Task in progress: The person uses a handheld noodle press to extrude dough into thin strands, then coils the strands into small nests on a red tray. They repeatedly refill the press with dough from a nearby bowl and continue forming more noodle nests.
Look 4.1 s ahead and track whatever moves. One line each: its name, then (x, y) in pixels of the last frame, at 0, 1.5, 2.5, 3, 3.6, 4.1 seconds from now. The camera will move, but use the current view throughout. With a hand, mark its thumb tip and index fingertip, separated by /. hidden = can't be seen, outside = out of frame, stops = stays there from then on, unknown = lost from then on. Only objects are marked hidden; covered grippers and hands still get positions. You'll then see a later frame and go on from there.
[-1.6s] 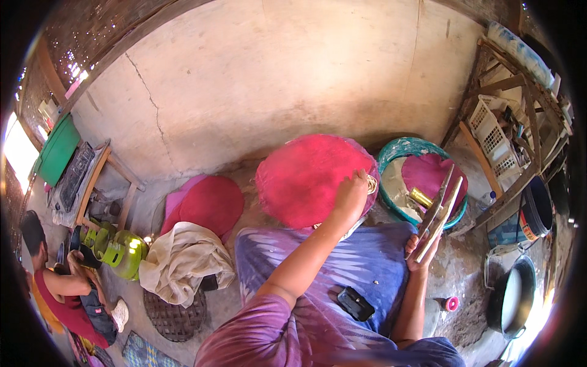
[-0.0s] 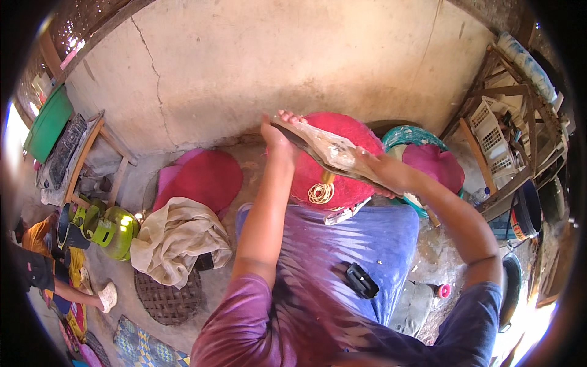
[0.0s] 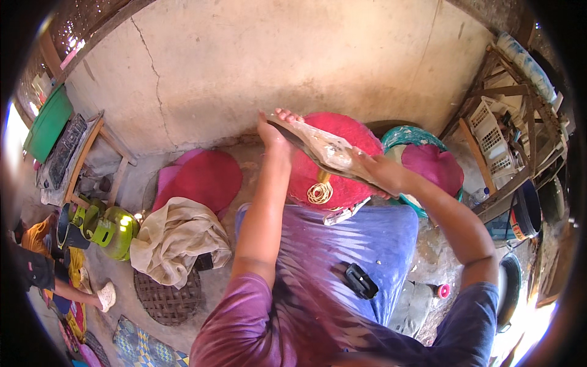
metal noodle press body with brass cylinder: (325, 167) (354, 154) (349, 266) (288, 200) (164, 180) (230, 170)
wooden press plunger: (328, 148) (370, 150) (358, 268) (448, 192) (241, 194) (266, 198)
wooden-handled dough spatula: (433, 213) (433, 213) (433, 213) (433, 213) (410, 192) (403, 169)
left hand: (259, 112)/(276, 115) (323, 186)/(319, 171) (351, 274)/(363, 260) (308, 213)/(308, 202) (192, 177)/(186, 162) (249, 169)/(233, 150)
right hand: (356, 150)/(367, 185) (395, 166)/(386, 191) (351, 280)/(330, 248) (490, 132)/(483, 129) (416, 201)/(420, 200) (413, 174)/(413, 173)

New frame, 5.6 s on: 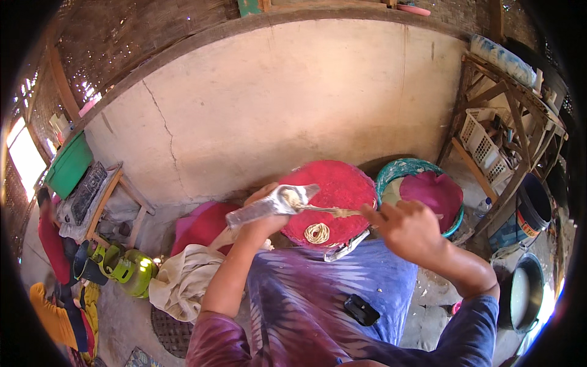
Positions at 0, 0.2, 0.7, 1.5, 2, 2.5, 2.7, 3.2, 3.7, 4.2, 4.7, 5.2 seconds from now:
metal noodle press body with brass cylinder: (285, 199) (296, 195) (286, 184) (280, 204) (303, 245) (332, 256) (344, 248) (351, 203) (351, 196) (359, 199) (362, 199) (369, 193)
wooden press plunger: (229, 236) (245, 244) (241, 226) (334, 266) (363, 216) (342, 230) (375, 212) (361, 183) (360, 177) (367, 181) (374, 184) (382, 181)
wooden-handled dough spatula: (338, 212) (313, 179) (319, 216) (413, 228) stops
left hand: (298, 204)/(290, 193) (301, 198)/(295, 187) (291, 188)/(284, 179) (282, 203)/(289, 199) (325, 256)/(322, 239) (348, 271)/(354, 245) (303, 212)/(324, 176) (296, 155)/(310, 150) (286, 151)/(300, 148) (298, 148)/(314, 147) (348, 187)/(353, 196) (347, 193)/(349, 198)
right hand: (384, 224)/(366, 206) (348, 220)/(333, 192) (342, 241)/(332, 224) (363, 239)/(320, 267) (359, 259)/(372, 204) (371, 256)/(359, 235) (407, 231)/(367, 267) (386, 177)/(384, 212) (382, 172)/(386, 205) (392, 185)/(395, 216) (402, 197)/(394, 219) (405, 194)/(397, 214)

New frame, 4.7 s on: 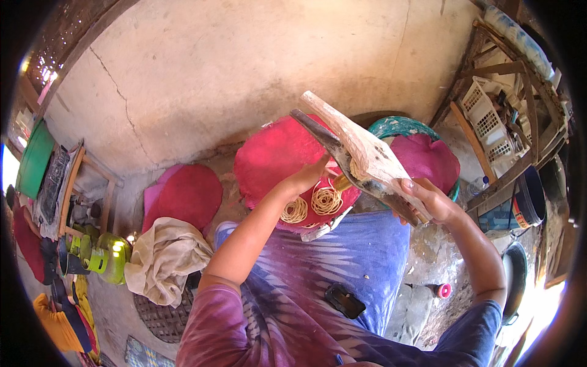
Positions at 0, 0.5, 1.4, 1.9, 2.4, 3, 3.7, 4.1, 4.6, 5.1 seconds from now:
metal noodle press body with brass cylinder: (351, 172) (360, 164) (404, 195) (407, 195) (408, 195) (408, 194) (293, 194) (268, 169) (255, 170) (283, 168)
wooden press plunger: (369, 154) (379, 149) (429, 203) (432, 203) (432, 203) (432, 203) (323, 161) (271, 148) (257, 148) (289, 146)
left hand: (332, 152)/(338, 160) (331, 159)/(332, 162) (300, 185)/(316, 180) (307, 189)/(324, 186) (309, 183)/(327, 179) (304, 193)/(317, 188) (201, 88)/(250, 81) (195, 124)/(207, 122) (186, 118)/(196, 118) (224, 119)/(249, 118)
right hand: (406, 178)/(390, 199) (408, 172)/(393, 192) (423, 235)/(396, 217) (425, 234)/(398, 216) (425, 233)/(398, 217) (426, 233)/(397, 218) (371, 175)/(333, 211) (292, 150)/(294, 172) (287, 147)/(302, 175) (319, 152)/(324, 177)

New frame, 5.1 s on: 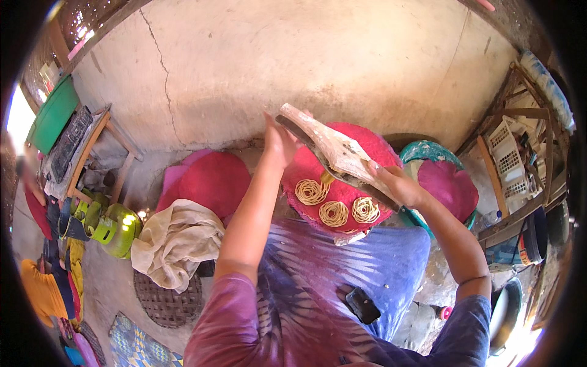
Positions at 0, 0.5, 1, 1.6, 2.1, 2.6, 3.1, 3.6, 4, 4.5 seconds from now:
metal noodle press body with brass cylinder: (332, 172) (335, 162) (353, 157) (344, 168) (341, 165) (359, 173) (368, 160) (385, 174) stops
wooden press plunger: (341, 152) (351, 148) (374, 151) (351, 149) (351, 147) (369, 158) (383, 150) (403, 162) stops
left hand: (279, 113)/(303, 117) (315, 154)/(319, 165) (307, 162)/(310, 136) (279, 109)/(297, 114) (277, 98)/(296, 106) (324, 121)/(334, 128) (338, 157)/(337, 162) (311, 80)/(354, 87) (328, 107)/(346, 118) (332, 95)/(347, 110)
right hand: (373, 163)/(368, 188) (380, 161)/(371, 180) (405, 171)/(392, 191) (375, 153)/(370, 181) (381, 152)/(381, 179) (397, 168)/(392, 194) (407, 165)/(398, 187) (437, 170)/(420, 201) (423, 163)/(425, 199) (427, 166)/(424, 198)

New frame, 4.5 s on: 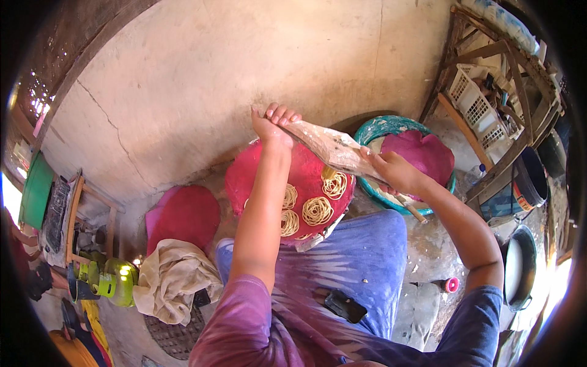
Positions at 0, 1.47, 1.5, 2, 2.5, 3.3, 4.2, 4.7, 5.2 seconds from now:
metal noodle press body with brass cylinder: (329, 169) (377, 159) (378, 159) (334, 296) (309, 263) (164, 238) (173, 240) (257, 204) (275, 214)
wooden press plunger: (337, 150) (399, 149) (400, 150) (328, 292) (312, 252) (289, 220) (225, 249) (187, 220) (192, 239)
wooden-handled dough spatula: (409, 206) (409, 206) (409, 206) (409, 206) (409, 206) (409, 206) (381, 175) (403, 181) (299, 252)
left hand: (254, 107)/(269, 118) (325, 174)/(334, 148) (329, 177)/(334, 148) (348, 296)/(352, 282) (335, 288)/(349, 263) (169, 223)/(178, 218) (199, 232)/(171, 214) (263, 209)/(246, 199) (280, 219)/(266, 213)
right hand: (365, 149)/(377, 182) (426, 162)/(415, 188) (428, 166)/(416, 192) (348, 250)/(341, 248) (307, 278)/(282, 244) (378, 176)/(376, 176) (385, 185)/(385, 184) (430, 193)/(422, 188) (340, 244)/(321, 222)

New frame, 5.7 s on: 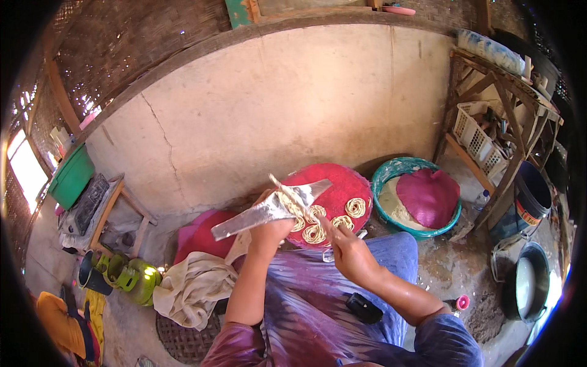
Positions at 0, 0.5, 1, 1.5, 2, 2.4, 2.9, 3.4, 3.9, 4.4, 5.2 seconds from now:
metal noodle press body with brass cylinder: (284, 203) (281, 200) (300, 216) (184, 211) (299, 238) (325, 261) (376, 257) (409, 243) (398, 247) (345, 264) (322, 213)
wooden press plunger: (241, 244) (231, 240) (230, 222) (256, 230) (385, 231) (354, 232) (408, 237) (433, 231) (424, 233) (377, 237) (334, 193)
round red tray: (321, 204) (321, 204) (321, 204) (321, 204) (321, 204) (321, 204) (321, 204) (320, 205) (320, 212) (309, 210) (309, 210)
wooden-handled dough spatula: (303, 205) (313, 232) (326, 221) (404, 210) (419, 227) stops
left hand: (293, 205)/(286, 195) (286, 205)/(280, 198) (299, 217)/(292, 209) (203, 203)/(202, 200) (312, 240)/(309, 227) (345, 277)/(349, 260) (366, 271)/(373, 264) (358, 232)/(364, 229) (293, 250)/(303, 257) (287, 197)/(308, 175) (271, 173)/(279, 167)
right hand: (333, 238)/(324, 219) (338, 252)/(331, 242) (357, 239)/(339, 219) (400, 222)/(402, 220) (404, 233)/(370, 243) (366, 275)/(374, 221) (430, 271)/(381, 276) (439, 268)/(397, 263) (434, 269)/(390, 266) (403, 268)/(359, 281) (353, 193)/(362, 225)

